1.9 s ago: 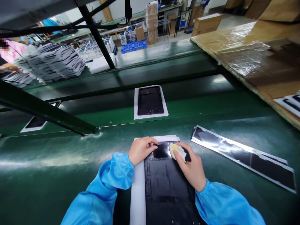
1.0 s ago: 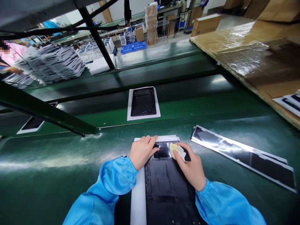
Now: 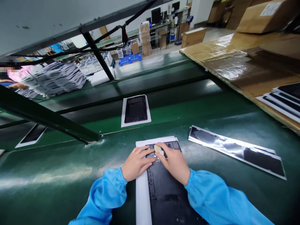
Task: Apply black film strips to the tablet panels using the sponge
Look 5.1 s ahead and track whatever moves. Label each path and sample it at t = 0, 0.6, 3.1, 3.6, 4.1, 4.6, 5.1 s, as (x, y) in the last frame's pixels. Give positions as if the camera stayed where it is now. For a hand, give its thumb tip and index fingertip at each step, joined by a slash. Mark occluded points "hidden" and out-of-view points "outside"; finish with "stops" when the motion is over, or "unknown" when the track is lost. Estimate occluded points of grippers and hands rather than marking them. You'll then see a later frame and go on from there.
yellow-white sponge: (159, 151) (175, 148) hidden (208, 166) (186, 154) (188, 152) (198, 159)
black tablet panel on white sheet: (169, 186) (169, 186) (169, 186) (169, 186) (169, 186) (169, 186) (168, 176)
left hand: (151, 163)/(157, 159) (151, 163)/(156, 159) (169, 158)/(172, 154) (164, 142)/(164, 144) (161, 142)/(160, 145) stops
right hand: (160, 151)/(157, 147) (174, 147)/(171, 143) unknown

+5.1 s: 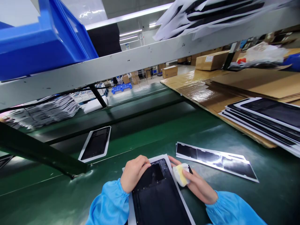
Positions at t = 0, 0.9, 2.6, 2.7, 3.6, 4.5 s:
yellow-white sponge: (182, 174) (197, 161) hidden hidden (192, 200) (273, 216)
black tablet panel on white sheet: (157, 197) (180, 175) hidden (184, 114) (166, 119) (166, 119)
small black film piece: (152, 174) (177, 142) hidden hidden hidden hidden
left hand: (149, 162)/(148, 166) (157, 169)/(156, 160) unknown
right hand: (182, 169)/(170, 160) (198, 158)/(189, 155) unknown

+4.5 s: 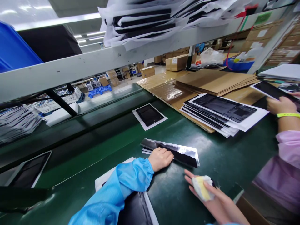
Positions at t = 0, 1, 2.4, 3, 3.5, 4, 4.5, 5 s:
yellow-white sponge: (203, 187) (179, 170) (182, 156) (132, 172) (132, 173) stops
long backing strip with black films: (171, 153) (164, 159) (162, 153) stops
left hand: (171, 155)/(170, 155) (155, 160)/(159, 155) (112, 181)/(115, 177) (113, 181)/(116, 178) stops
right hand: (203, 179)/(191, 174) (178, 166)/(173, 165) (173, 154)/(178, 159) (128, 172)/(130, 166) (130, 173)/(131, 168) (130, 173)/(131, 170) stops

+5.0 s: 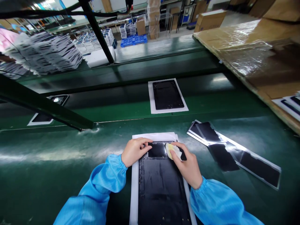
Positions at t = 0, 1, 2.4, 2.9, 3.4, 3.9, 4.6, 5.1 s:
yellow-white sponge: (173, 151) (174, 152) (168, 151) (176, 154) (187, 148) (186, 148) (185, 153) (175, 163)
left hand: (149, 147)/(152, 142) (151, 149)/(152, 142) (145, 161)/(150, 155) (147, 160)/(151, 155) (169, 167)/(170, 157) (163, 142)/(163, 134) (159, 139)/(157, 139) (158, 138)/(161, 129)
right hand: (173, 150)/(172, 146) (172, 150)/(172, 146) (170, 151)/(167, 145) (178, 151)/(176, 146) (188, 146)/(187, 141) (187, 147)/(185, 142) (186, 151)/(182, 147) (177, 161)/(172, 158)

